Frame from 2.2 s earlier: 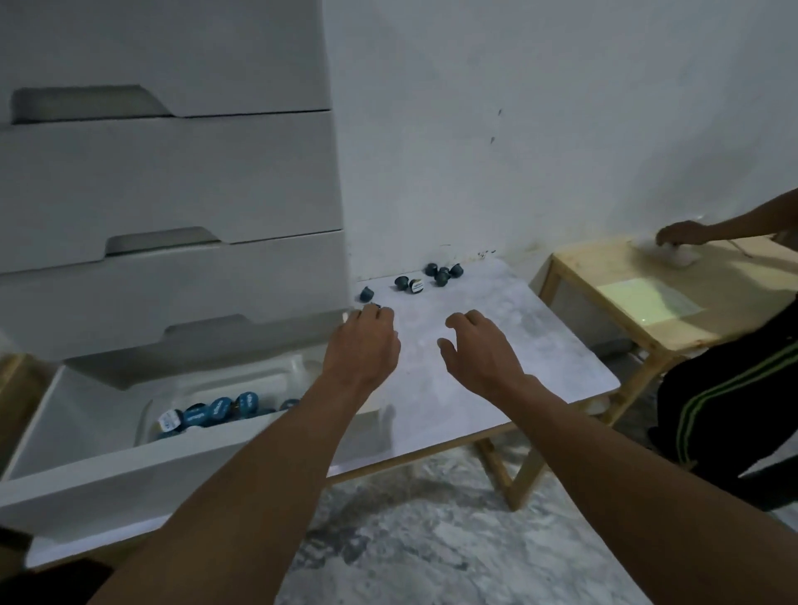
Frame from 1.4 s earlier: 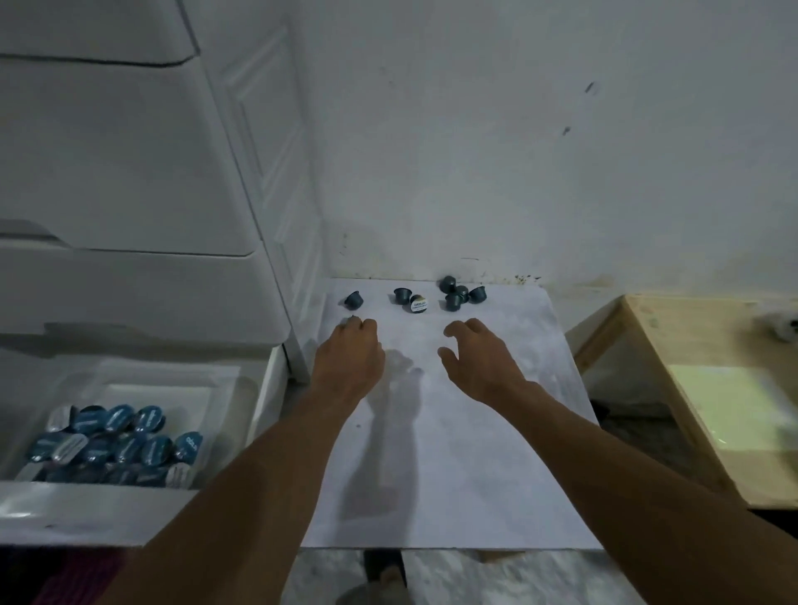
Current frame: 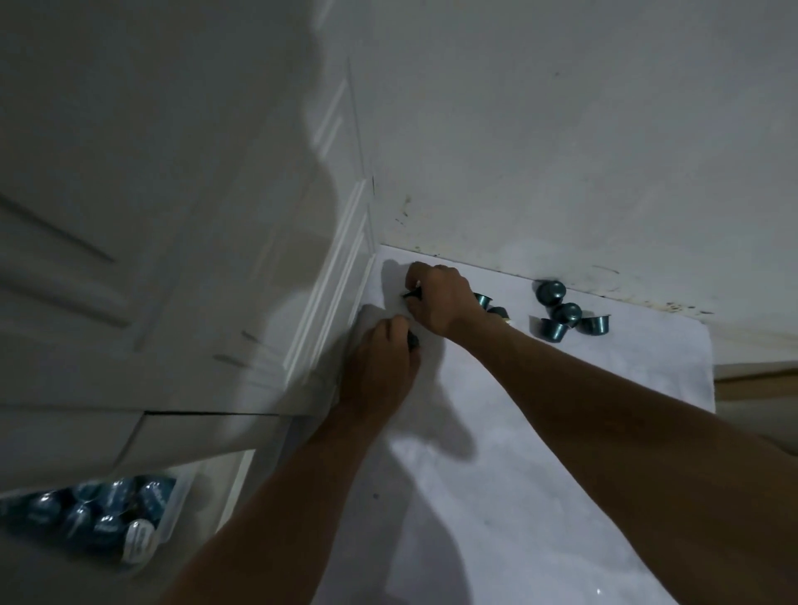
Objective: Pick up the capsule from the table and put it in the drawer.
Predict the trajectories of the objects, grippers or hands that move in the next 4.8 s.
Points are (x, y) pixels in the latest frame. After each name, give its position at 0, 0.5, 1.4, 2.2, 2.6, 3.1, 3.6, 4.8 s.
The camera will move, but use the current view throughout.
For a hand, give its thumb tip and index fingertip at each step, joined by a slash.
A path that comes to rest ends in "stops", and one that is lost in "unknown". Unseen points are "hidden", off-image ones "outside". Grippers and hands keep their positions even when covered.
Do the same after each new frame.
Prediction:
teal capsule with blue lid: (411, 341) (431, 361) outside outside outside (36, 425) (81, 436) (132, 447)
teal capsule with blue lid: (414, 294) (471, 301) (353, 568) (50, 537) (123, 434) (161, 413) (172, 439) (179, 443)
left hand: (417, 350)/(405, 344) (439, 361)/(427, 328) outside outside outside (55, 438)/(79, 392) (94, 449)/(120, 412) (133, 432)/(158, 419)
right hand: (410, 298)/(414, 287) (470, 326)/(477, 306) outside outside (85, 480)/(84, 440) (115, 448)/(136, 398) (132, 469)/(148, 436) (154, 456)/(169, 438)

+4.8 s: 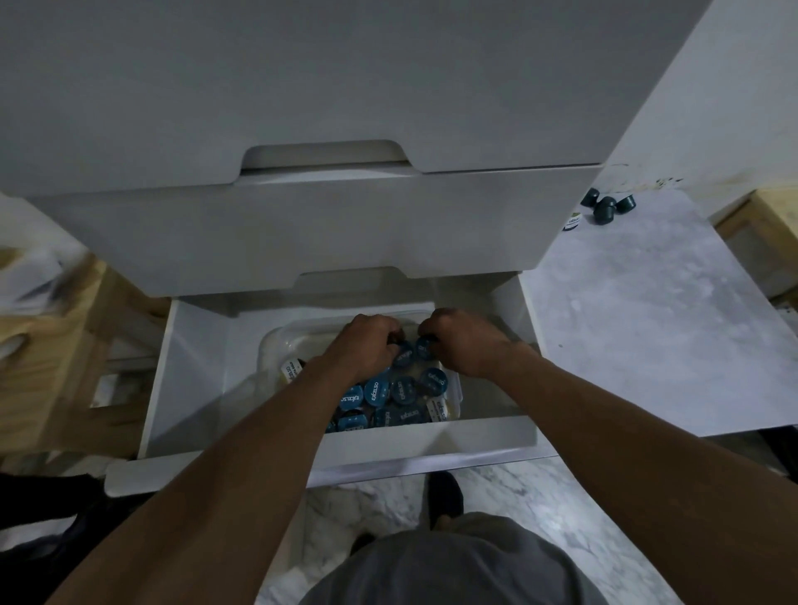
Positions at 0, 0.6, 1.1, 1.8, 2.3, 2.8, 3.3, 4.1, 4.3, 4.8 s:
teal capsule with blue lid: (551, 215) (551, 215) (551, 215) (551, 215) (551, 215) (551, 215) (551, 215) (549, 221) (555, 223) (573, 228)
teal capsule with white lid: (572, 221) (572, 221) (572, 221) (572, 221) (572, 221) (572, 221) (572, 221) (576, 221) (579, 225) (615, 230)
left hand: (395, 346)/(401, 338) (396, 353)/(404, 340) (396, 324)/(394, 309) (619, 312)/(619, 264) (667, 280)/(652, 245) (623, 211)/(602, 201) (560, 203)/(549, 195) (556, 213)/(547, 214) (554, 220)/(547, 220) (591, 230)/(565, 207)
right hand: (428, 346)/(424, 340) (431, 353)/(426, 344) (450, 330)/(455, 313) (664, 324)/(685, 296) (756, 290)/(758, 267) (672, 227)/(666, 208) (589, 217)/(577, 205) (582, 222)/(576, 215) (586, 227)/(578, 220) (622, 239)/(613, 218)

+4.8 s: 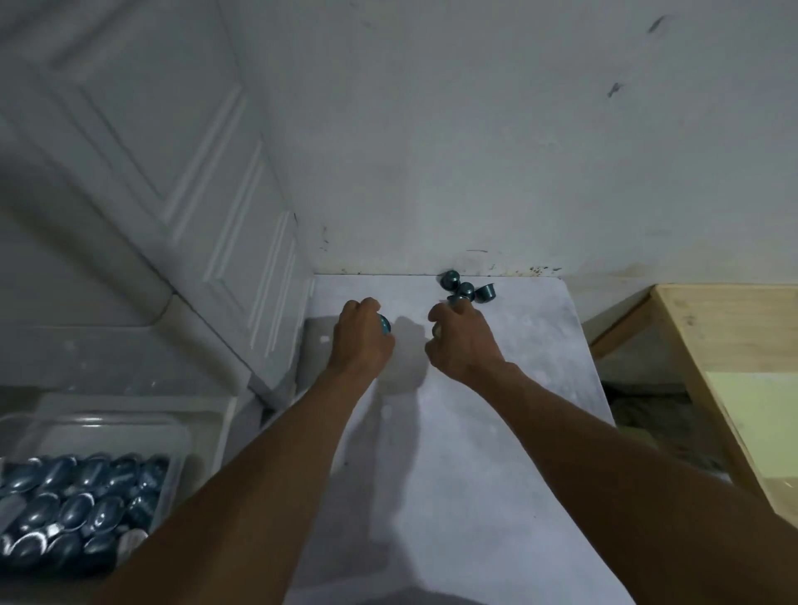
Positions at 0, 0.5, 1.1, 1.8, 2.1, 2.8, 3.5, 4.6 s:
teal capsule with blue lid: (384, 324) (369, 409) outside outside outside (14, 442) (26, 445) hidden
teal capsule with white lid: (435, 331) (441, 401) (106, 559) outside (25, 434) (46, 441) (56, 440) (60, 441)
left hand: (392, 332)/(372, 300) (385, 436)/(361, 395) outside outside outside outside/(1, 423) outside/(7, 426) (0, 480)/(12, 433)
right hand: (433, 344)/(434, 317) (441, 424)/(443, 381) outside/(87, 553) outside (8, 458)/(6, 419) (32, 465)/(36, 432) (48, 451)/(59, 424) (38, 473)/(60, 424)

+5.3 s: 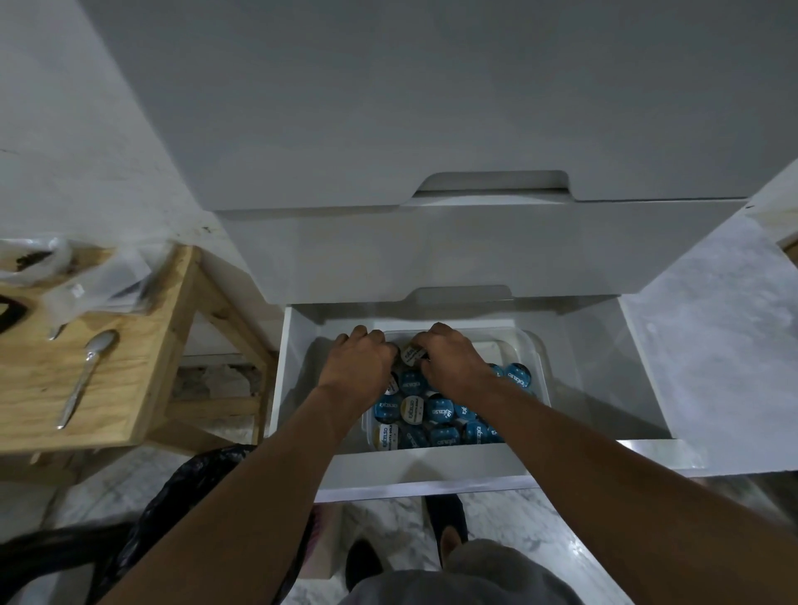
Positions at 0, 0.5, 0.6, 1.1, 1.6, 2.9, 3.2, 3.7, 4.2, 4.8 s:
teal capsule with white lid: (675, 240) (675, 240) (675, 240) (675, 240) (675, 240) (685, 235) (669, 242) (686, 231) (733, 232) outside
teal capsule with white lid: (694, 229) (694, 229) (694, 229) (694, 229) (694, 229) (699, 230) (682, 237) (710, 235) (772, 243) outside
left hand: (382, 357)/(387, 348) (409, 345)/(405, 334) (439, 343)/(433, 328) (755, 347)/(738, 313) outside (701, 227)/(683, 223) (689, 234)/(670, 226) (704, 222)/(695, 223) (765, 237)/(745, 212) outside
right hand: (428, 359)/(414, 343) (452, 346)/(455, 324) (488, 345)/(494, 327) (796, 367)/outside outside (717, 221)/(710, 220) (697, 229)/(690, 226) (729, 235)/(721, 222) (788, 244)/(783, 219) outside

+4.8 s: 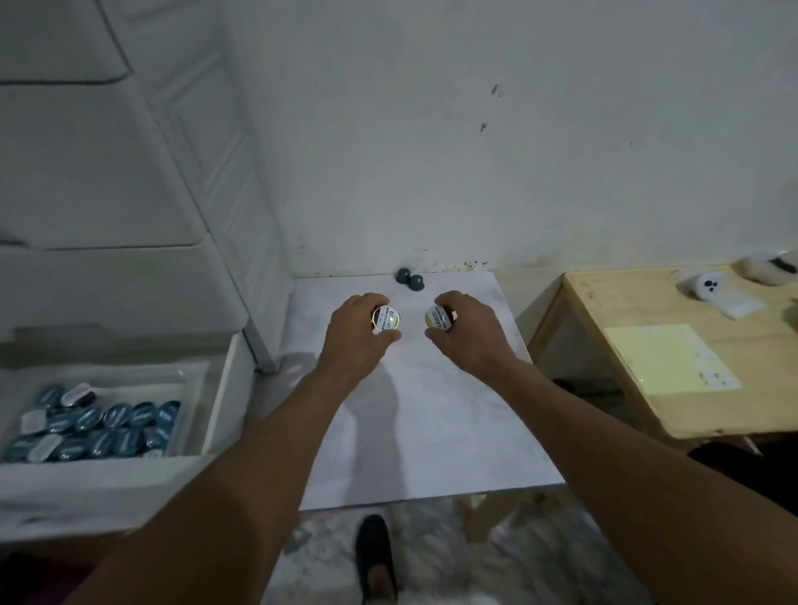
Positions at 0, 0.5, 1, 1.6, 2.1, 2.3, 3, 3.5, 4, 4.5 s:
teal capsule with white lid: (385, 318) (257, 387) outside (25, 391) (78, 388) (85, 389) (98, 396) stops
teal capsule with white lid: (439, 318) (322, 370) (90, 421) (107, 382) (121, 384) (119, 387) (126, 395) stops
left hand: (400, 334)/(388, 304) (275, 407)/(258, 373) outside (23, 396)/(31, 366) (66, 399)/(83, 373) (69, 400)/(90, 376) (86, 399)/(99, 374) (81, 394)/(100, 381) (85, 395)/(101, 379) (25, 388)/(41, 372)
right hand: (427, 329)/(437, 301) (305, 395)/(315, 355) (61, 451)/(73, 413) (83, 399)/(91, 370) (98, 395)/(110, 371) (100, 398)/(108, 378) (113, 402)/(122, 384) (120, 394)/(123, 385) (117, 391)/(119, 384) (108, 379)/(129, 363)

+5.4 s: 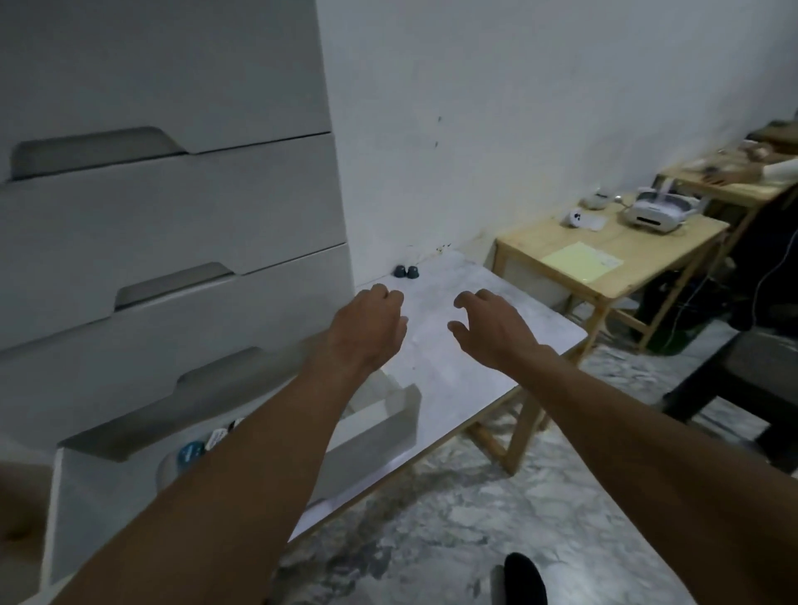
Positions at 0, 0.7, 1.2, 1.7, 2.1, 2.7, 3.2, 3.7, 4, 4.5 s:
teal capsule with blue lid: (399, 271) (399, 271) (399, 271) (404, 274) (406, 282) (409, 273) (421, 244) (428, 286) (378, 331) (264, 401)
teal capsule with white lid: (413, 272) (413, 272) (413, 272) (413, 272) (418, 274) (434, 265) (456, 236) (467, 268) (419, 301) (327, 364)
left hand: (404, 311)/(394, 300) (461, 244)/(451, 237) (415, 240)/(413, 241) (400, 268)/(402, 263) (405, 273)/(402, 269) (417, 262)/(409, 259) (442, 236)/(424, 228) (459, 281)/(438, 268) (407, 333)/(388, 317) (287, 407)/(268, 390)
right hand: (451, 319)/(457, 299) (495, 247)/(492, 237) (443, 244)/(441, 238) (413, 264)/(414, 262) (416, 269)/(418, 266) (432, 263)/(432, 255) (460, 238)/(454, 226) (476, 276)/(463, 255) (432, 314)/(414, 294) (338, 381)/(320, 360)

